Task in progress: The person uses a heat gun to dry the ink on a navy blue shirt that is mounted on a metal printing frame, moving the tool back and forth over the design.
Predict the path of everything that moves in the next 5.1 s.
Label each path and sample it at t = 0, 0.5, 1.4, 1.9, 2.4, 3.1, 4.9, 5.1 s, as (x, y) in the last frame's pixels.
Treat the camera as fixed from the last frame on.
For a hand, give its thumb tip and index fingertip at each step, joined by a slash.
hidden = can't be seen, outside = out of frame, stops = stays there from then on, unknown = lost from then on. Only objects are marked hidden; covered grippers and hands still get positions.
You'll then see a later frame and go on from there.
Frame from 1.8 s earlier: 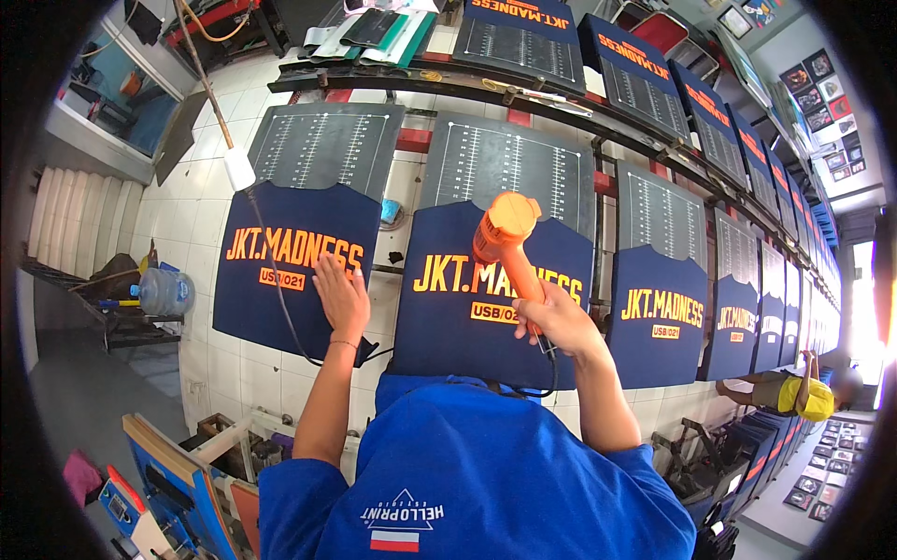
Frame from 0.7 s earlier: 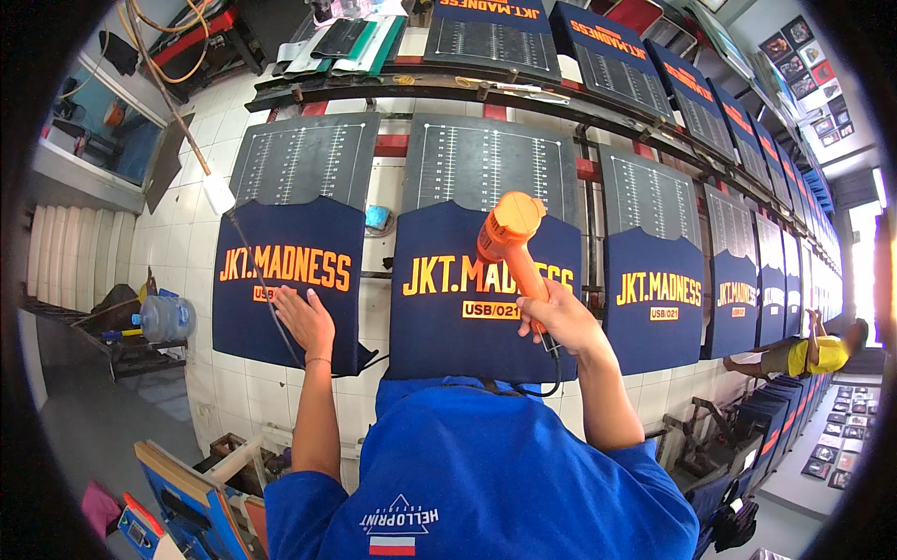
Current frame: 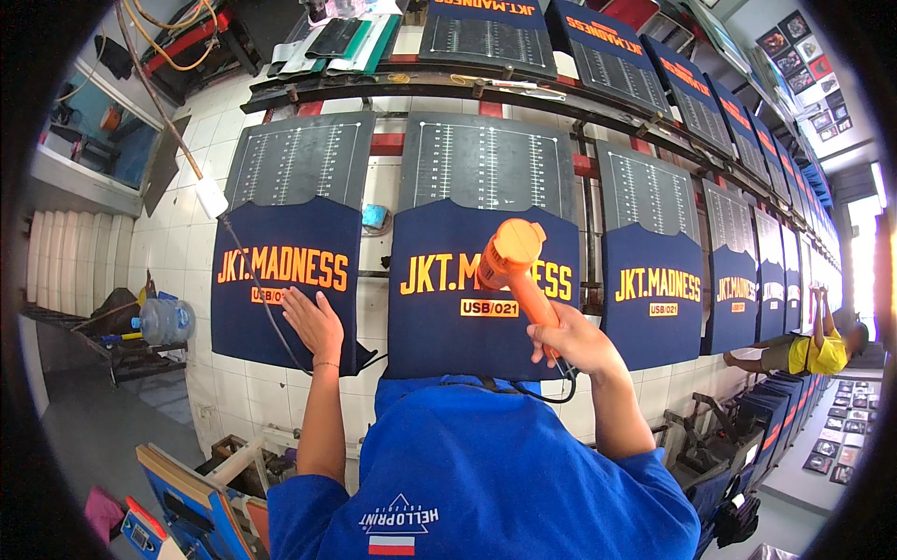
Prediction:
orange heat gun: (516, 269) (527, 261) (538, 274) (544, 243) (549, 253) (559, 241) (589, 279) (593, 256)
left hand: (317, 293)/(289, 288) (328, 280)/(298, 272) (342, 313)/(311, 307) (342, 316)/(312, 308) (342, 312)/(312, 308) (340, 314)/(311, 308) (364, 325)/(383, 326) (372, 329)/(390, 333)
right hand: (528, 328)/(531, 324) (532, 321)/(535, 321) (552, 336)/(552, 331) (552, 298)/(553, 300) (562, 312)/(560, 310) (565, 297)/(566, 298) (587, 332)/(586, 330) (586, 308)/(583, 306)

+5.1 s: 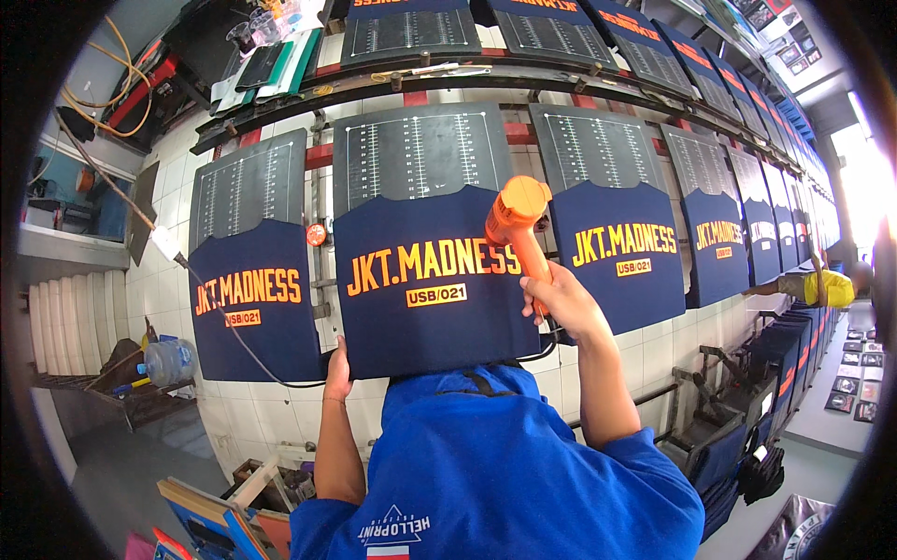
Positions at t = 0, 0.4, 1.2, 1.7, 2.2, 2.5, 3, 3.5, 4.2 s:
orange heat gun: (521, 227) (528, 236) (551, 263) (540, 232) (549, 262) (496, 281) (485, 286) (468, 289) (441, 292)
left hand: (339, 335)/(360, 337) (333, 331)/(336, 325) (374, 277)/(348, 257) unknown
right hand: (522, 282)/(522, 280) (527, 293)/(529, 292) (548, 317)/(552, 318) (537, 284)/(539, 285) (554, 319)/(555, 319) (506, 340)/(508, 339) (493, 345)/(496, 344) (470, 347)/(477, 348) (452, 353)/(459, 351)

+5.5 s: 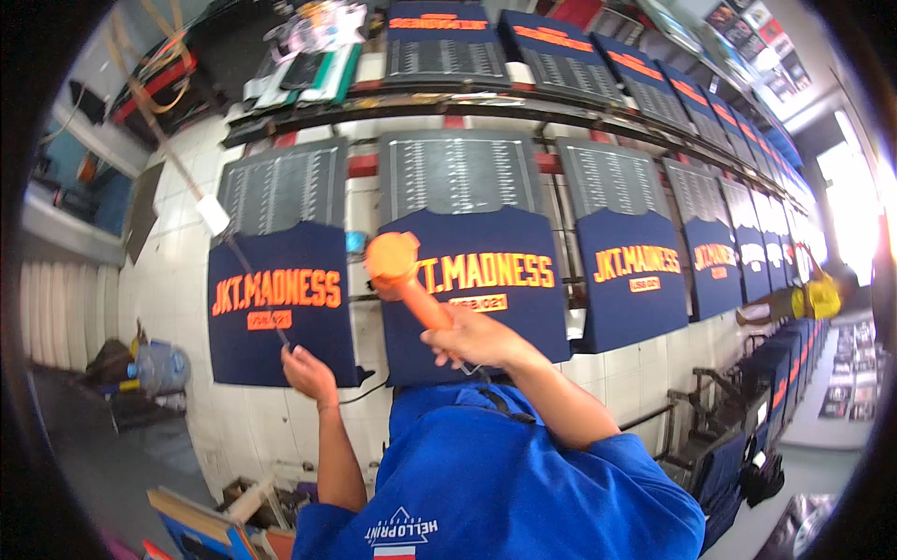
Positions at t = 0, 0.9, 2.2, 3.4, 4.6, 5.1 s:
orange heat gun: (404, 280) (658, 256) (641, 237) (643, 241) (651, 233) (646, 231)
black power cord with white plug: (266, 302) (426, 329) (477, 314) (475, 312) (469, 312) (468, 309)
left hand: (295, 348)/(285, 345) (458, 349)/(450, 351) (489, 335)/(481, 347) stops
right hand: (421, 337)/(426, 332) (673, 295)/(668, 298) (660, 271)/(656, 273) (664, 276)/(660, 276) (668, 267)/(662, 268) (664, 269)/(656, 268)

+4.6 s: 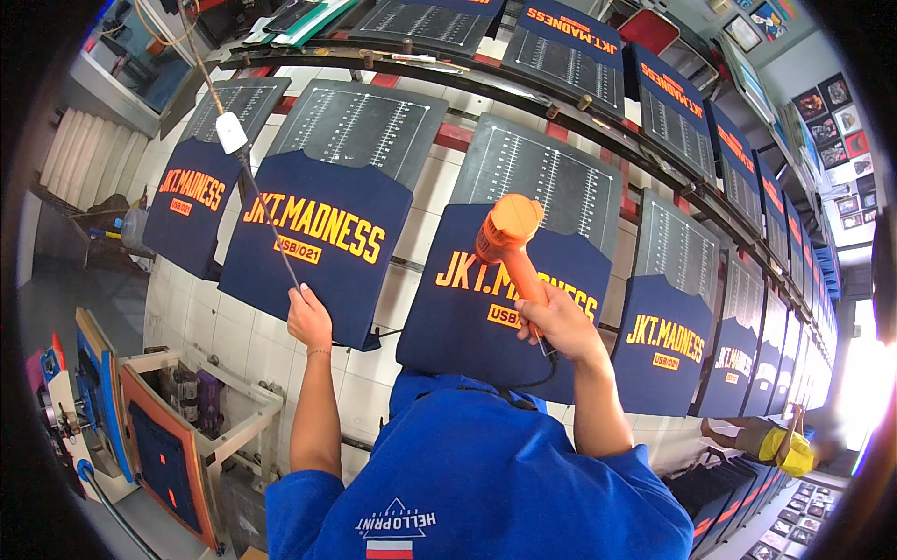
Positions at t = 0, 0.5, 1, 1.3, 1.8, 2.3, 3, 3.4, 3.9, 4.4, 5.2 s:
orange heat gun: (512, 245) (503, 238) (493, 275) (513, 277) (527, 267) (514, 263) (543, 256) (548, 261) (546, 285) (538, 283) (557, 288)
left hand: (303, 284)/(302, 297) (303, 284)/(301, 296) (303, 283)/(301, 296) (303, 283)/(301, 296) (303, 283)/(300, 296) (302, 284)/(299, 296) (302, 283)/(299, 296) (301, 284)/(298, 296) (296, 287)/(293, 288) (402, 278)/(389, 251) (477, 278)/(467, 245)
right hand: (517, 301)/(516, 300) (507, 300)/(506, 296) (506, 338)/(510, 333) (521, 339)/(522, 335) (532, 327)/(533, 327) (524, 324)/(525, 327) (541, 318)/(543, 320) (547, 322)/(549, 325) (545, 345)/(547, 349) (533, 342)/(536, 347) (550, 347)/(552, 352)

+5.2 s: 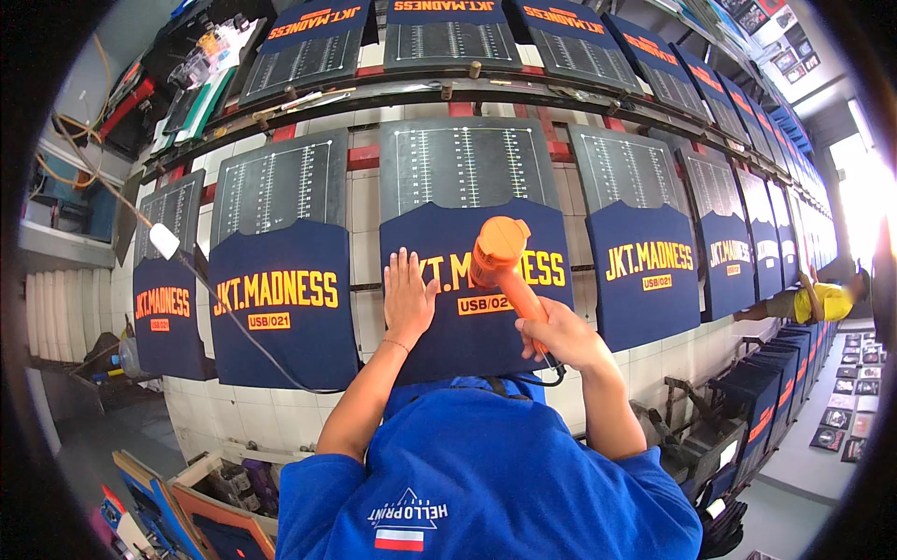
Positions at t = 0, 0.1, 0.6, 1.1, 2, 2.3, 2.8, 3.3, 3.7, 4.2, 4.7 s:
orange heat gun: (502, 265) (502, 249) (508, 255) (501, 266) (529, 252) (530, 230) (525, 236) (533, 265) (542, 250) (555, 270) (555, 237)
left hand: (435, 280)/(413, 254) (436, 280)/(415, 253) (433, 278)/(411, 253) (429, 296)/(401, 274) (428, 314)/(395, 294) (427, 289)/(398, 268) (436, 283)/(412, 258) unknown
right hand: (517, 323)/(523, 327) (514, 310)/(519, 314) (519, 316)/(525, 317) (524, 323)/(527, 324) (545, 307)/(547, 309) (536, 285)/(538, 286) (529, 289)/(529, 290) (543, 322)/(545, 321) (550, 307)/(550, 305) (563, 325)/(563, 323) (559, 289)/(557, 289)

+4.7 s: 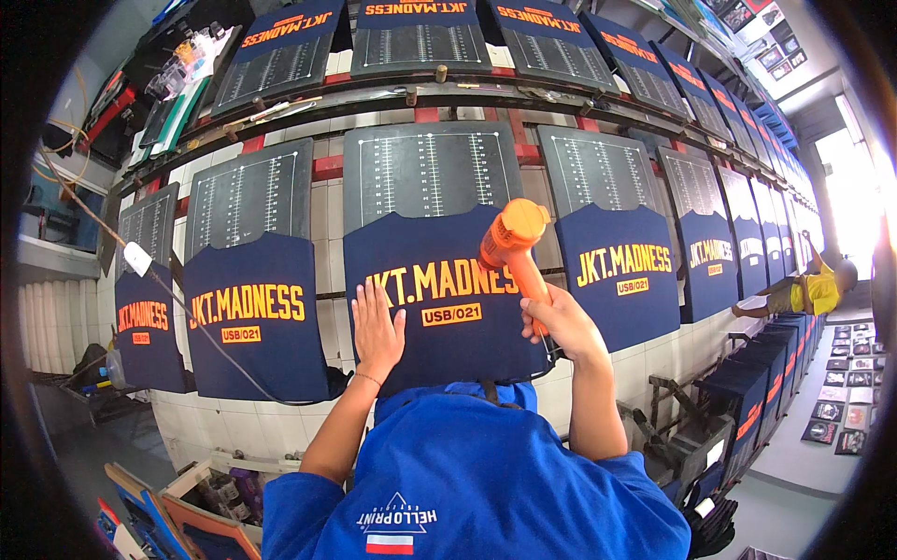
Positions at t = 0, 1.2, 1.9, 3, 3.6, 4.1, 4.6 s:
orange heat gun: (517, 246) (531, 277) (551, 271) (565, 252) (565, 266) (576, 286) (532, 302)
left hand: (402, 311)/(376, 284) (390, 286)/(368, 261) (386, 283)/(363, 259) (392, 329)/(366, 305) stops
right hand: (521, 300)/(521, 300) (537, 333)/(539, 334) (550, 327)/(550, 327) (560, 302)/(558, 303) (565, 316)/(565, 318) (577, 339)/(574, 337) (543, 359)/(539, 355)

